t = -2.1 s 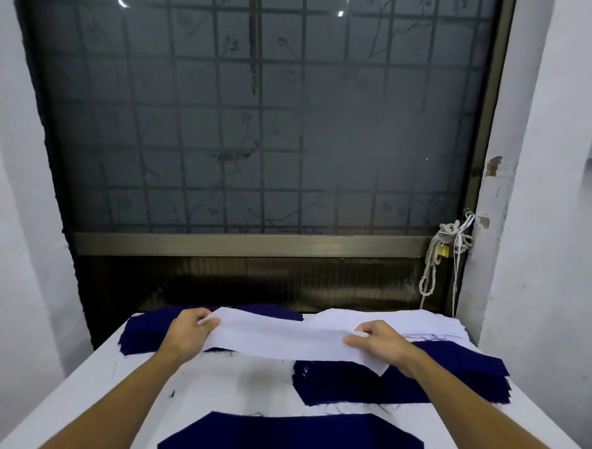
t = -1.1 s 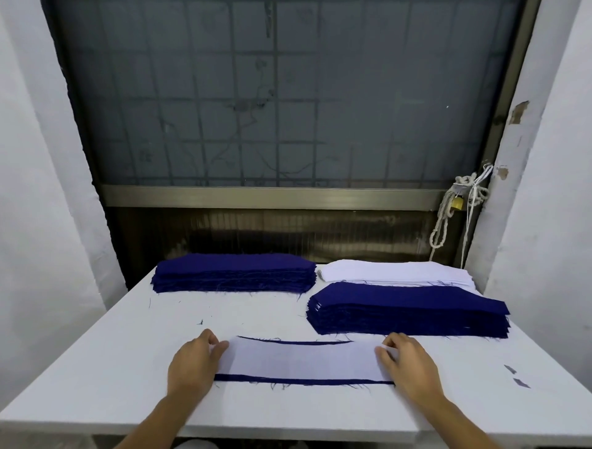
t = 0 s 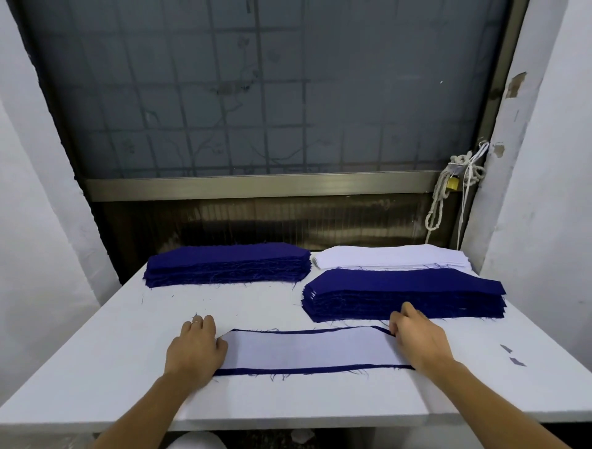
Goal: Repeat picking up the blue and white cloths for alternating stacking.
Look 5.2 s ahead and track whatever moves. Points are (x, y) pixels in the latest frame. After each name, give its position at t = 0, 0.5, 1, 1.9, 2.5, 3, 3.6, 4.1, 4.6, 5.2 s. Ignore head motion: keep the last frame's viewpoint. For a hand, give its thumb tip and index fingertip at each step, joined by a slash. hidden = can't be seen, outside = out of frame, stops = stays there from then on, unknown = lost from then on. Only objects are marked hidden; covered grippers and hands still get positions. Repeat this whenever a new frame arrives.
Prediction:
white cloth strip: (390, 256) (390, 256) (390, 256) (401, 244) (402, 245) (399, 242) (400, 243) (379, 242) (342, 228) (301, 237)
left hand: (220, 334)/(213, 332) (284, 261)/(280, 264) (331, 245)/(326, 247) (353, 245)/(351, 240) (342, 242)/(343, 244) (344, 250)/(341, 245) (335, 236)/(337, 236) (343, 227)/(339, 234) (287, 209)/(284, 218) (227, 221)/(229, 234)
right hand: (402, 331)/(395, 329) (386, 269)/(383, 274) (370, 250)/(369, 249) (361, 247)/(362, 238) (360, 250)/(359, 239) (354, 247)/(354, 244) (357, 244)/(360, 244) (366, 241)/(365, 242) (384, 231)/(377, 236) (366, 233)/(365, 248)

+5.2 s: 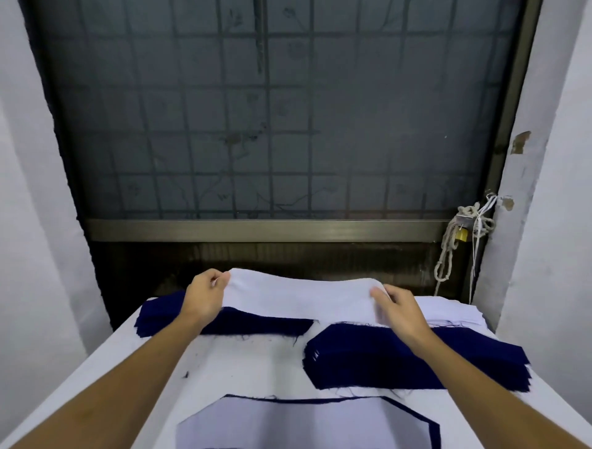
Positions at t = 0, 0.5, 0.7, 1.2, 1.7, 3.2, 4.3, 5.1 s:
white cloth strip: (303, 298) (303, 393) (301, 418) (301, 425) (306, 427) hidden hidden (299, 407)
blue cloth strip: (171, 305) (171, 305) (171, 305) (171, 305) (171, 305) (228, 268) (241, 254) (275, 293)
left hand: (226, 275)/(227, 289) (219, 362)/(215, 372) (214, 384)/(207, 396) (211, 397)/(199, 410) (210, 401)/(204, 391) (236, 302)/(231, 300) (238, 286)/(233, 286) (213, 289)/(219, 292)
right hand: (373, 292)/(373, 309) (387, 379)/(409, 402) (390, 399)/(390, 406) (404, 406)/(394, 399) (410, 408)/(403, 413) (283, 296)/(281, 290) (305, 277)/(305, 277) (368, 290)/(362, 292)

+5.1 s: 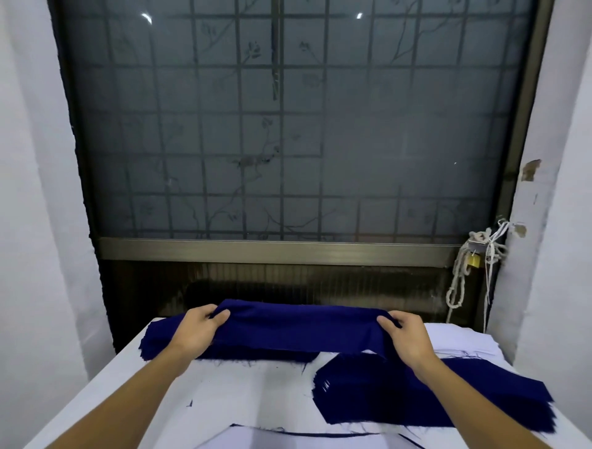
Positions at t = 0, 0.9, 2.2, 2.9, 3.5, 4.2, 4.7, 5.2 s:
blue cloth strip: (303, 327) outside outside (360, 366) (419, 370) (431, 373) stops
blue cloth strip: (166, 329) (166, 329) (166, 329) (166, 329) (166, 329) (166, 329) (166, 329) (262, 313)
left hand: (224, 311)/(230, 315) (210, 423)/(217, 424) (227, 448)/outside (264, 340)/(269, 341) (320, 350)/(334, 350) (327, 337)/(330, 344) (262, 318)/(252, 317) (255, 320)/(258, 320)
right hand: (382, 317)/(376, 318) (420, 436)/(409, 437) outside (474, 364)/(461, 355) (522, 375)/(512, 369) (483, 355)/(473, 348) (373, 329)/(366, 329) (291, 319)/(291, 302)

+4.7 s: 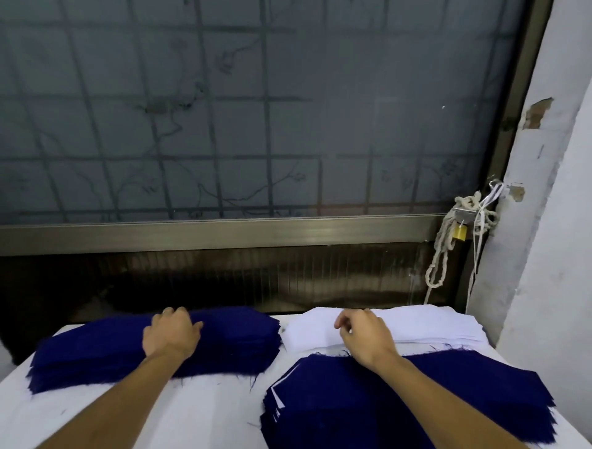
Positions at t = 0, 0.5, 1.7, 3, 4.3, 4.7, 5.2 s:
blue cloth strip: (139, 333) (192, 326) (212, 361) outside hidden hidden hidden
white cloth strip: (393, 325) (393, 325) (393, 325) (393, 325) (393, 325) (395, 323) (345, 335)
left hand: (199, 319)/(187, 319) (190, 323)/(195, 321) (90, 352)/(99, 365) outside (298, 331)/(282, 324) (303, 331)/(288, 330) (284, 310)/(294, 318)
right hand: (338, 323)/(331, 323) (236, 319)/(237, 295) (309, 330)/(301, 334) outside (354, 325)/(350, 324) (350, 324)/(348, 319) (311, 319)/(312, 309)

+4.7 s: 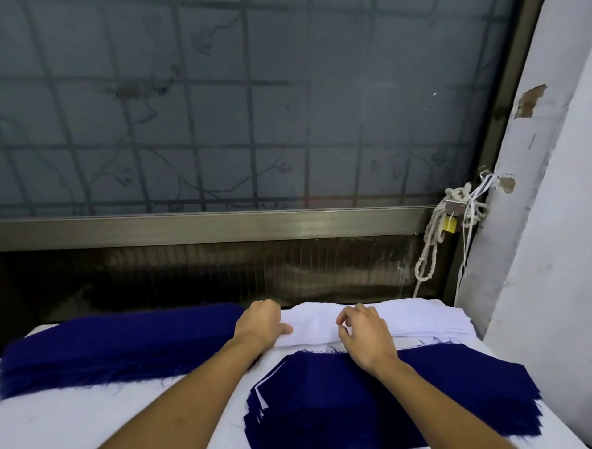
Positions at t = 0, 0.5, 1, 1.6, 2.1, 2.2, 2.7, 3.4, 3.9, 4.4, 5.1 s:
white cloth strip: (384, 318) (332, 332) (237, 319) (183, 381) outside outside outside outside stops
white cloth strip: hidden hidden (379, 326) (379, 326) (379, 326) (379, 326) (379, 326) (379, 326) (379, 326) (384, 314) (384, 313)
left hand: (290, 327)/(274, 327) (268, 307)/(279, 315) (199, 280)/(191, 296) (79, 349)/(75, 365) outside outside outside (210, 371)/(198, 374) (301, 313)/(292, 312) (308, 317)/(302, 313) (314, 312)/(308, 297)
right hand: (338, 320)/(336, 315) (297, 315)/(298, 306) (237, 316)/(259, 328) (245, 408)/(255, 407) outside outside outside (370, 363)/(366, 380) (339, 315)/(339, 315) (329, 317)/(336, 302) (327, 307)/(329, 304)

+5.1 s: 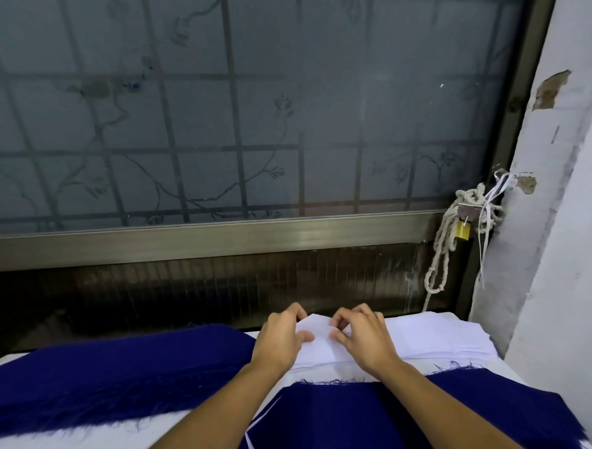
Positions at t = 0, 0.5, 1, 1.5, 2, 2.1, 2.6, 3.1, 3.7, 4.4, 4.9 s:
white cloth strip: (393, 333) (358, 333) (296, 331) (217, 395) outside outside outside outside stops
blue cloth strip: (125, 356) (125, 356) (125, 356) (125, 356) (125, 356) (125, 356) (125, 356) (125, 356) (125, 356) (149, 364) (141, 362)
left hand: (314, 333)/(307, 316) (302, 306)/(295, 315) (201, 300)/(187, 317) (40, 407)/(27, 431) outside outside outside outside (109, 365)/(93, 367) (115, 379)/(101, 387) (69, 365)/(65, 363)
right hand: (329, 327)/(330, 323) (349, 316)/(348, 315) (374, 322)/(375, 331) (342, 390)/(345, 413) outside outside outside outside (248, 374)/(237, 385) (165, 360)/(167, 314) (199, 350)/(205, 344)

